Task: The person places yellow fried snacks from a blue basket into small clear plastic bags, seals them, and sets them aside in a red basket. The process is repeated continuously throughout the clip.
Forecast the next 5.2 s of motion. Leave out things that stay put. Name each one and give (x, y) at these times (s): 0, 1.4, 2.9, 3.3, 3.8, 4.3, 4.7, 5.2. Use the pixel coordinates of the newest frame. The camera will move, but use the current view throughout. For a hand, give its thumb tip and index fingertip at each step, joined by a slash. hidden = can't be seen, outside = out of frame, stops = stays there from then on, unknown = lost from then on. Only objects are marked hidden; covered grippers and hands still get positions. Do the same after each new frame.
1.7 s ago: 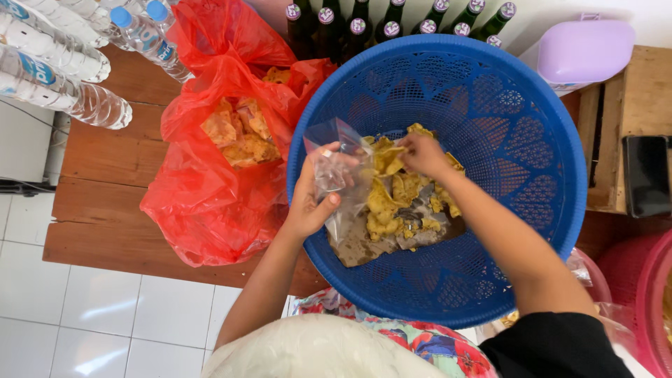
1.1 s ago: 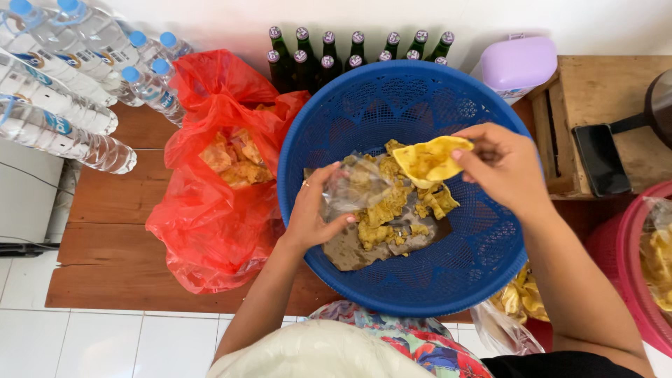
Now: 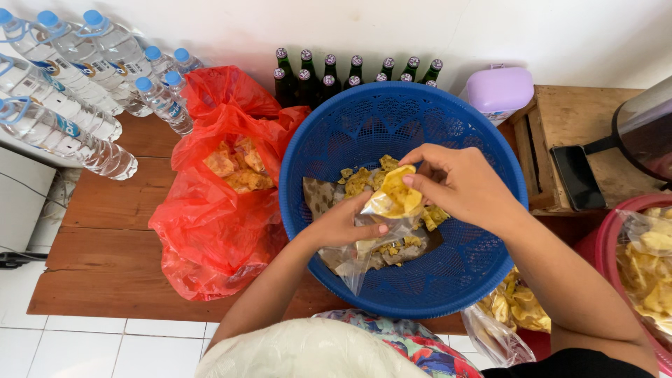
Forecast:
small clear plastic bag: (365, 244) (368, 267) (380, 276) (386, 265) (387, 281) (385, 286) (390, 289) (375, 288)
large yellow fried snack: (396, 193) (363, 223) (391, 236) (403, 233) (412, 246) (419, 244) (427, 252) (418, 262)
left hand: (387, 232)/(386, 205) (352, 215)/(372, 207) (383, 247)/(386, 236) (391, 240)/(381, 237) (403, 242)/(399, 237) (395, 241)/(403, 229) (398, 252)/(403, 235) (398, 271)/(394, 262)
right hand: (408, 178)/(405, 168) (403, 232)/(402, 220) (419, 259)/(422, 254) (429, 258)/(440, 249) (438, 273)/(451, 259) (449, 259)/(461, 254) (456, 253)/(458, 251) (442, 261)/(451, 258)

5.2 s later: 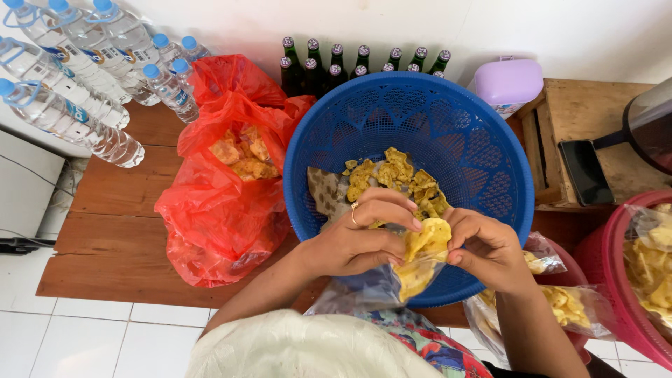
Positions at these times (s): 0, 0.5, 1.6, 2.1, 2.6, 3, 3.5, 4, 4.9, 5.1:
small clear plastic bag: (378, 281) (383, 284) (424, 245) (386, 258) (374, 260) (406, 214) (403, 224) (429, 221) (421, 225) (408, 225)
large yellow fried snack: (422, 256) (417, 255) (423, 236) (397, 243) (372, 251) (394, 211) (389, 231) (374, 228) (377, 222) (377, 220)
left hand: (402, 265)/(398, 255) (404, 261)/(402, 253) (415, 204)/(426, 188) (433, 216)/(431, 211) (450, 229)/(455, 211) (388, 244)/(404, 221) (399, 215)/(415, 208) (417, 214)/(413, 203) (419, 201)/(409, 177) (403, 204)/(391, 189)
right hand: (447, 257)/(456, 253) (438, 259)/(440, 260) (461, 202)/(468, 204) (447, 247)/(432, 220) (410, 272)/(395, 253) (437, 231)/(420, 197) (423, 232)/(409, 208) (440, 237)/(429, 206) (433, 219)/(429, 215) (432, 216)/(428, 215)

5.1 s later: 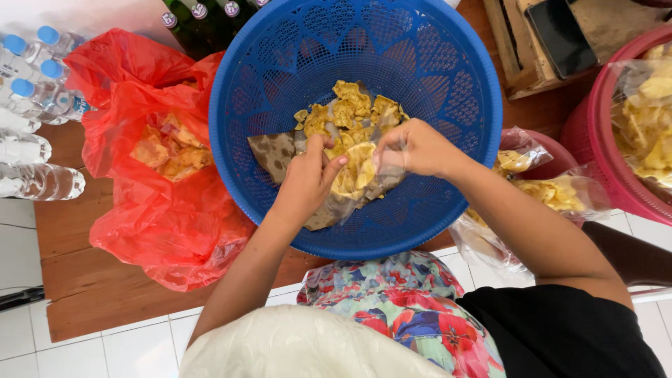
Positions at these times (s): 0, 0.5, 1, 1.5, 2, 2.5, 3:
small clear plastic bag: (357, 178) (342, 179) (366, 170) (448, 182) (424, 209) (371, 206) (316, 205)
large yellow fried snack: (355, 169) (401, 124) (380, 122) stops
left hand: (343, 159)/(328, 146) (326, 184)/(315, 182) (335, 182)/(329, 179) (403, 196)/(398, 194) (388, 224)/(384, 221) (342, 233)/(336, 231) (292, 235)/(286, 215)
right hand: (380, 161)/(378, 160) (428, 111)/(427, 114) (587, 174)/(588, 163) (489, 263)/(492, 250) (475, 240)/(467, 231) (435, 242)/(437, 239) (407, 216)/(404, 191)

